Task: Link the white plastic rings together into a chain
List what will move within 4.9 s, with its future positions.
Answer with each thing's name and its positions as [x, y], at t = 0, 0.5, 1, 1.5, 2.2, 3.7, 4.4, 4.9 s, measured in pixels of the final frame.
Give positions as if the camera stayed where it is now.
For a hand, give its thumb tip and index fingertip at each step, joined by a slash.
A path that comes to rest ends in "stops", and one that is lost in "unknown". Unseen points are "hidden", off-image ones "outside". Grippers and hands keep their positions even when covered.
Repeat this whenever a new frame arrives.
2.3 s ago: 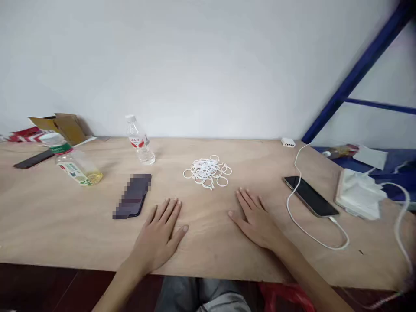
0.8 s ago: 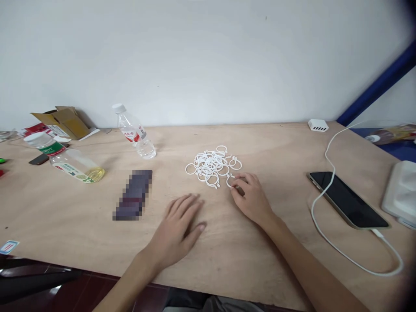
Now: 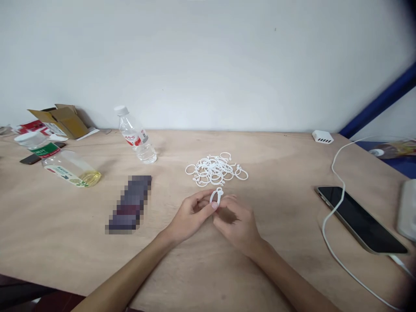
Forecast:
white plastic ring: [216, 198] [203, 208] [204, 212] [208, 216] [198, 231] stops
white plastic ring: hidden [215, 179] [215, 179] [216, 180] [205, 194] [210, 221] stops
white plastic ring: hidden hidden hidden hidden [200, 177] [201, 190] [201, 193] [200, 193]
left hand: [218, 204]/[220, 192] [209, 211]/[207, 200] [212, 211]/[206, 210] [217, 221]/[217, 199] [210, 205]/[207, 184] [200, 192]/[203, 192] [207, 203]/[204, 190] [205, 204]/[204, 193]
right hand: [217, 211]/[213, 216] [216, 205]/[211, 198] [213, 205]/[209, 212] [221, 186]/[220, 185] [216, 193]/[212, 193] [215, 203]/[209, 205] [213, 199]/[209, 191] [214, 195]/[211, 195]

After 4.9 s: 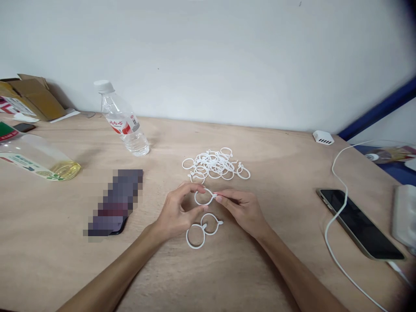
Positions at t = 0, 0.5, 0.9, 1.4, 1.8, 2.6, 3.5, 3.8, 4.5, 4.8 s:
white plastic ring: [203, 197] [192, 211] stops
white plastic ring: [198, 178] [198, 178] [201, 186] [210, 196] [212, 200] [207, 197] [229, 247] stops
white plastic ring: hidden hidden hidden hidden hidden hidden [207, 178] [206, 177] [206, 197] [203, 198]
left hand: [206, 206]/[204, 193] [200, 193]/[203, 184] [203, 197]/[202, 192] [204, 205]/[207, 205] [204, 212]/[210, 209] [206, 207]/[211, 185] [197, 188]/[203, 175] [197, 193]/[204, 177] [210, 205]/[209, 189] [208, 206]/[205, 190]
right hand: [217, 196]/[212, 196] [231, 185]/[220, 193] [224, 186]/[217, 192] [219, 190]/[213, 187] [220, 191]/[212, 181] [216, 198]/[211, 192] [216, 197]/[210, 200] [214, 195]/[208, 181] [217, 195]/[215, 193] [214, 197]/[208, 191]

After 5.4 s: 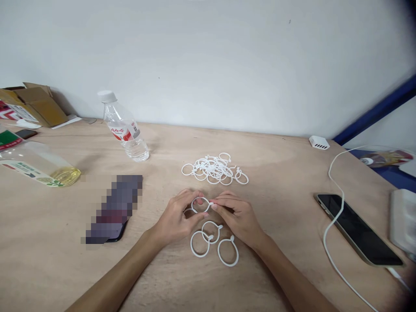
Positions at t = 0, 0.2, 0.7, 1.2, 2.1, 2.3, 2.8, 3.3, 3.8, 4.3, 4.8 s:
white plastic ring: [201, 205] [203, 206] [206, 223] stops
white plastic ring: hidden hidden [215, 185] [208, 197] [202, 198] [203, 202] [203, 201] [204, 207] [205, 218] stops
white plastic ring: hidden hidden hidden [210, 194] [219, 191] [219, 193] [219, 193] [219, 193] [218, 193] [204, 206] [203, 207]
left hand: [206, 213]/[205, 201] [210, 215]/[208, 198] [212, 218]/[209, 212] [205, 203]/[206, 198] [197, 195]/[199, 192] [197, 196]/[202, 194] [209, 209]/[206, 191] [209, 216]/[210, 198] [207, 209]/[210, 202] [211, 216]/[210, 199] [211, 216]/[210, 198]
right hand: [213, 204]/[207, 205] [217, 199]/[210, 194] [216, 194]/[211, 191] [208, 205]/[204, 207] [221, 197]/[219, 179] [214, 201]/[208, 190] [214, 201]/[209, 197] [225, 196]/[220, 198] [226, 196]/[225, 196] [215, 206]/[208, 201] [216, 206]/[212, 199]

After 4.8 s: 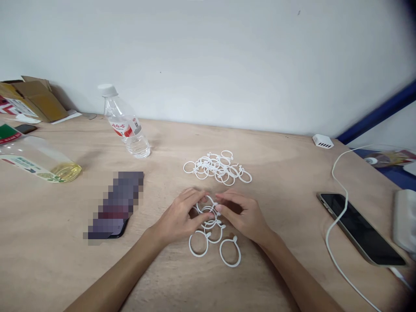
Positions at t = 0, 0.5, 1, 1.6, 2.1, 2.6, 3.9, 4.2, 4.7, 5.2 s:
white plastic ring: hidden hidden hidden [245, 166] [240, 167] [206, 188] [202, 202] [203, 203] [217, 209] [217, 209]
white plastic ring: [245, 177] [245, 177] [245, 175] [246, 174] [252, 189] stops
white plastic ring: hidden hidden hidden hidden hidden hidden hidden [230, 185] [229, 187] [222, 190]
left hand: [213, 214]/[213, 196] [214, 218]/[218, 200] [212, 213]/[217, 199] [213, 212]/[215, 201] [211, 207]/[213, 196] [209, 203]/[204, 182] [207, 208]/[208, 193] [211, 214]/[214, 193] [207, 202]/[211, 197] [206, 199]/[211, 194]
right hand: [218, 204]/[214, 197] [226, 189]/[222, 188] [236, 183]/[234, 184] [251, 157]/[250, 160] [244, 162]/[246, 166] [212, 199]/[205, 195] [215, 200]/[209, 200] [229, 191]/[228, 192] [233, 185]/[231, 190] [222, 196]/[218, 203]

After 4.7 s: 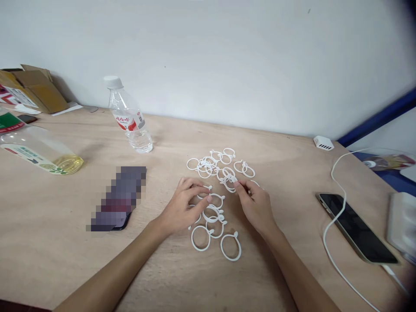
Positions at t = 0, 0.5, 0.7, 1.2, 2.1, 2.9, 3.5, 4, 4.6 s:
white plastic ring: [231, 184] [224, 187] [223, 190] [233, 187] [231, 182] [233, 181] [212, 188] [210, 190] [210, 207]
left hand: [210, 198]/[214, 193] [209, 195]/[214, 190] [209, 195]/[213, 195] [210, 197]/[207, 208] [210, 190]/[218, 182] [219, 174]/[221, 169] [216, 197]/[215, 179] [210, 198]/[212, 181] [211, 199]/[214, 195]
right hand: [235, 182]/[233, 187] [224, 193]/[220, 199] [222, 195]/[220, 205] [239, 177]/[237, 185] [237, 177]/[232, 185] [240, 179]/[234, 185] [224, 186]/[220, 178] [226, 187]/[219, 186] [235, 182]/[229, 181]

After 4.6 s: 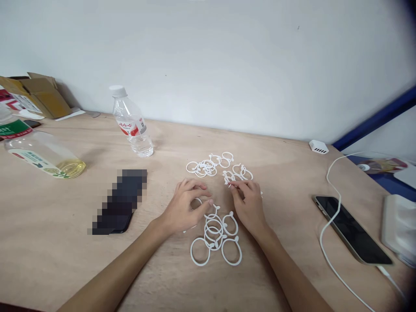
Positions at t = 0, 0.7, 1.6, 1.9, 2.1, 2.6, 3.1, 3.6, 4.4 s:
white plastic ring: [230, 179] [242, 182] [247, 178] [240, 179] [235, 183] [233, 182] [225, 181] [223, 190] [225, 190]
left hand: [210, 201]/[213, 198] [209, 195]/[211, 196] [208, 196]/[211, 195] [209, 197]/[211, 196] [209, 197]/[212, 196] [233, 183]/[225, 192] [219, 178]/[215, 191] [216, 183]/[208, 193] [227, 195]/[228, 181]
right hand: [233, 185]/[227, 184] [249, 178]/[245, 180] [252, 178]/[249, 178] [240, 187]/[235, 185] [240, 187]/[235, 184] [234, 188]/[229, 186] [235, 189]/[232, 182] [235, 193]/[230, 181] [223, 198]/[215, 194]

